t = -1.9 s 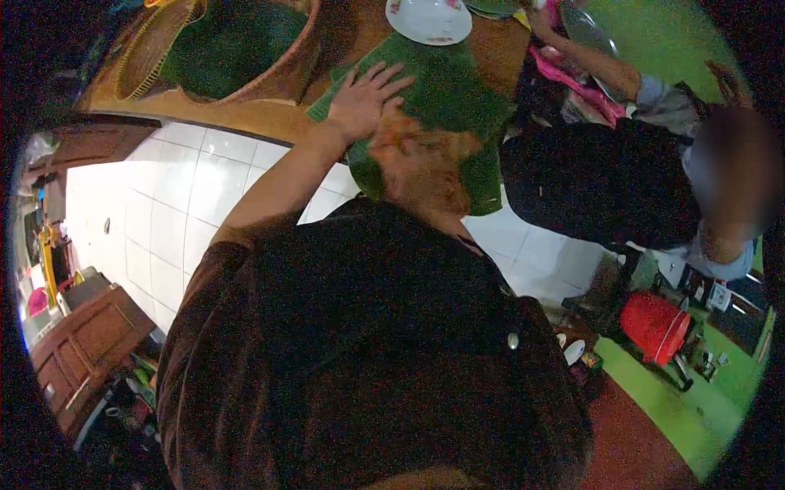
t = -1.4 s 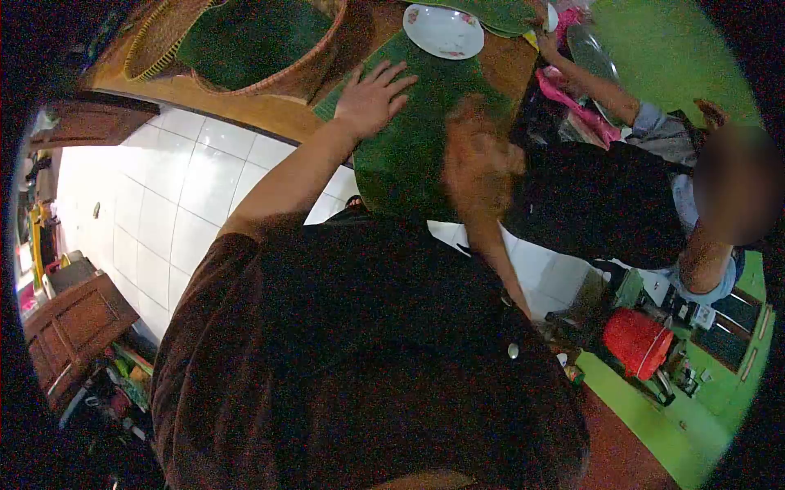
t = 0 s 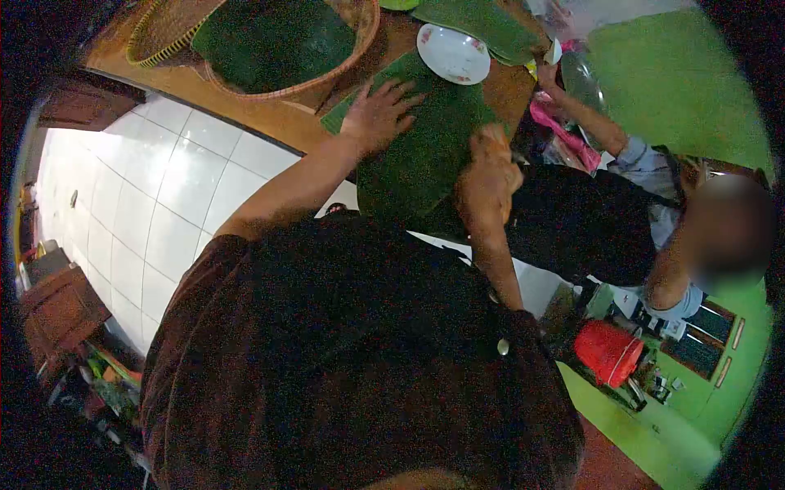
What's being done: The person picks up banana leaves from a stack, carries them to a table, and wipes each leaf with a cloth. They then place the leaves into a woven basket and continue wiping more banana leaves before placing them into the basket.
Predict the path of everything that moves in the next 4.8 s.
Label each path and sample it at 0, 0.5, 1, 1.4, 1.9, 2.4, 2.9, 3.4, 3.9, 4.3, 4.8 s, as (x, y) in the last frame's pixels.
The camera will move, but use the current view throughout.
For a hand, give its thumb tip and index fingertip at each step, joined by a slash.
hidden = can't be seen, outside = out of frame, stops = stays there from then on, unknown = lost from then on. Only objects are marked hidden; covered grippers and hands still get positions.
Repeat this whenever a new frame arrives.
orange-brown cloth: (492, 153) (500, 144) (424, 160) (492, 223) (513, 167) (461, 140) stops
large banana leaf: (429, 137) (429, 137) (429, 137) (429, 137) (433, 139) (316, 196) (247, 0) outside (310, 33) (320, 29) (308, 25)
right hand: (482, 154)/(484, 139) (489, 141)/(493, 125) (415, 170)/(421, 149) (500, 200)/(515, 186) (538, 145)/(550, 136) (438, 98)/(418, 17) outside outside outside outside outside

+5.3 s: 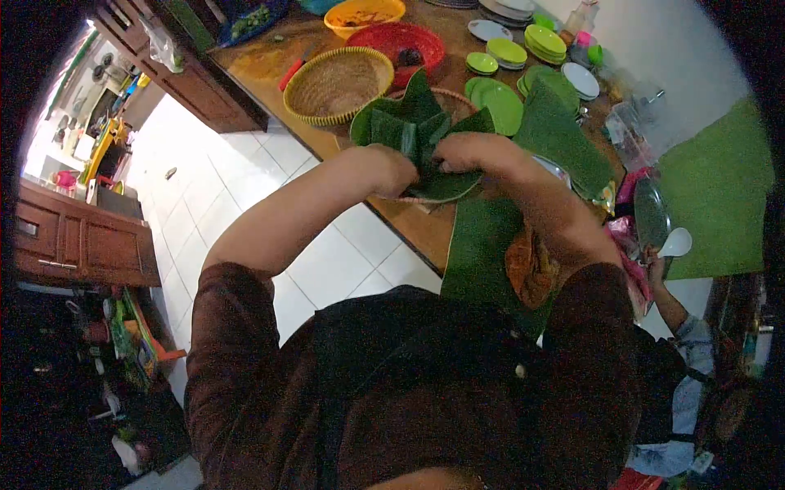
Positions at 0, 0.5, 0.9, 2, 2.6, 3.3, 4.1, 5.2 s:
orange-brown cloth: (531, 266) (531, 266) (531, 266) (531, 266) (531, 266) (531, 266) (435, 200) (466, 189)
large banana leaf: (427, 149) (446, 152) (441, 151) (428, 148) (657, 230) (707, 274) hidden hidden
rectangular banana leaf: (481, 254) (481, 254) (481, 254) (481, 254) (481, 254) (496, 266) (474, 225) (445, 212)
brown woven basket with leaf lining: (426, 145) (426, 145) (426, 145) (429, 148) (624, 231) (675, 284) hidden hidden
left hand: (401, 184)/(410, 181) (439, 151)/(443, 130) (436, 113)/(433, 108) (371, 157)/(360, 139) (455, 257)/(452, 231) (460, 218)/(451, 216) (409, 181)/(408, 180) (414, 170)/(408, 171)
right hand: (450, 168)/(441, 161) (464, 208)/(454, 182) (453, 213)/(442, 186) (443, 202)/(450, 182) (622, 291)/(640, 289) (556, 260)/(589, 249) (429, 204)/(431, 183) (444, 193)/(450, 172)

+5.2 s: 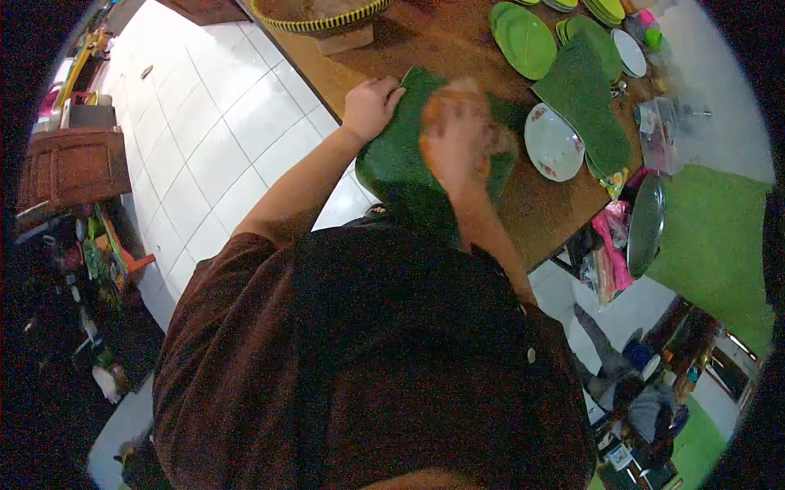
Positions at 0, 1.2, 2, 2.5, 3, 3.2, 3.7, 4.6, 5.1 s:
orange-brown cloth: (461, 126) (435, 73) (485, 95) (498, 102) (504, 103) (480, 92) (390, 86) (488, 164) (416, 95)
rectangular banana leaf: (427, 159) (374, 110) (324, 73) (300, 62) (291, 66) (278, 63) (289, 56) (271, 69) (394, 116)
left hand: (403, 91)/(395, 90) (391, 82)/(388, 58) (370, 88)/(381, 56) (348, 92)/(361, 60) (346, 92)/(360, 63) (345, 92)/(359, 63) (346, 86)/(356, 57) (347, 88)/(356, 58) (410, 72)/(415, 64)
right hand: (433, 125)/(447, 103) (419, 69)/(430, 55) (457, 83)/(475, 67) (492, 89)/(508, 81) (502, 89)/(511, 78) (469, 90)/(479, 71) (387, 98)/(398, 70) (479, 142)/(497, 124) (403, 99)/(417, 75)

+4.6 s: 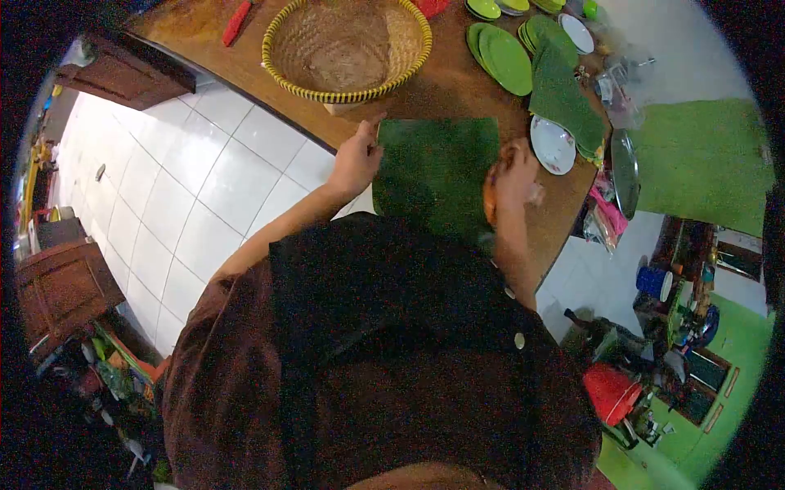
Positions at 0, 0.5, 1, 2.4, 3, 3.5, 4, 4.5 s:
orange-brown cloth: (510, 181) (441, 139) (524, 195) (517, 180) (521, 205) (459, 149) (499, 164) (477, 158)
rectangular banana leaf: (435, 176) (466, 179) (455, 175) (445, 158) (456, 163) (445, 159) (442, 160) (438, 160)
left hand: (379, 147)/(381, 116) (417, 114)/(418, 105) (424, 116)/(419, 115) (425, 87)/(424, 84) (446, 102)/(448, 95) (441, 95)/(440, 93) stops
right hand: (498, 165)/(509, 146) (429, 146)/(438, 120) (528, 180)/(538, 168) (505, 180)/(514, 171) (515, 203)/(531, 197) (446, 167)/(450, 150) (493, 170)/(498, 161) (466, 168)/(471, 154)

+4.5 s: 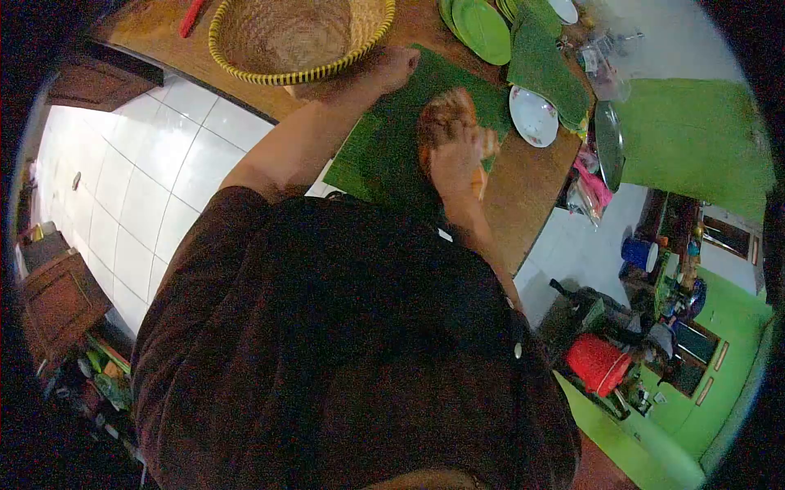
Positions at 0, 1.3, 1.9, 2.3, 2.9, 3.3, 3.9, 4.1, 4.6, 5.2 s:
orange-brown cloth: (451, 132) (407, 159) (409, 124) (404, 120) (412, 113) (400, 112) (412, 111) (389, 124) (398, 121) (426, 139)
rectangular banana leaf: (411, 135) (432, 122) (432, 155) (432, 155) (432, 155) (432, 155) (432, 155) (432, 155) (432, 155) (426, 144)
left hand: (414, 66)/(412, 64) (408, 75)/(409, 67) (369, 149)/(353, 125) (369, 158)/(348, 131) (369, 159)/(349, 133) (370, 159)/(348, 132) (368, 159)/(346, 133) (367, 161)/(345, 135) (366, 160)/(337, 133) (370, 136)/(377, 115)
right hand: (440, 143)/(445, 128) (396, 182)/(387, 171) (389, 139)/(384, 125) (379, 135)/(374, 114) (377, 127)/(380, 113) (370, 119)/(374, 105) (373, 119)/(373, 105) (360, 134)/(357, 115) (368, 132)/(368, 118) (402, 136)/(416, 122)

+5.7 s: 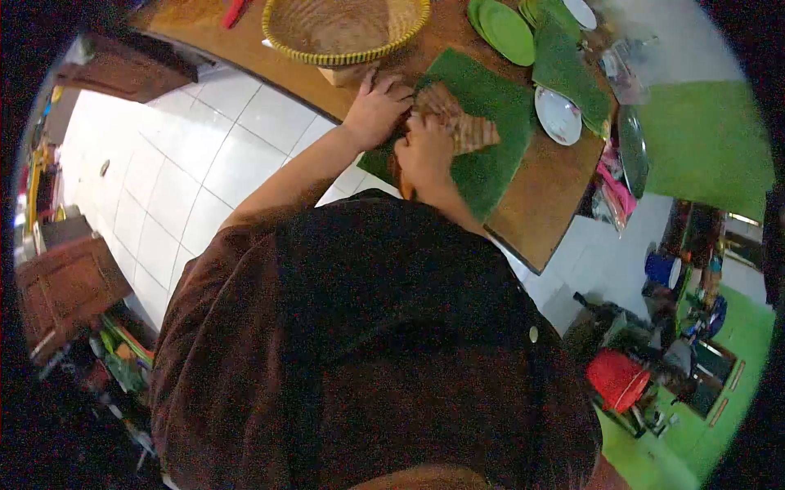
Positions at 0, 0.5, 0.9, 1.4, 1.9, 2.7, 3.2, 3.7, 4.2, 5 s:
orange-brown cloth: (439, 130) (479, 159) (508, 187) (463, 148) (460, 148) (504, 156) (445, 130) (521, 150) (431, 155) (448, 160)
rectangular banana leaf: (456, 141) (456, 141) (456, 141) (456, 141) (456, 141) (456, 141) (456, 141) (456, 141) (471, 119) (475, 118)
left hand: (399, 113)/(413, 100) (404, 111)/(416, 101) (406, 113)/(418, 103) (403, 112)/(412, 102) (403, 109)/(412, 99) (406, 109)/(416, 98) (404, 107)/(416, 97) (405, 102)/(417, 90) (415, 89)/(428, 78) (421, 91)/(432, 81)
right hand: (415, 136)/(425, 122) (461, 154)/(467, 148) (488, 188)/(495, 180) (445, 154)/(453, 132) (446, 167)/(457, 145) (492, 149)/(507, 134) (428, 136)/(438, 126) (530, 136)/(551, 120) (467, 185)/(457, 169) (450, 183)/(442, 171)

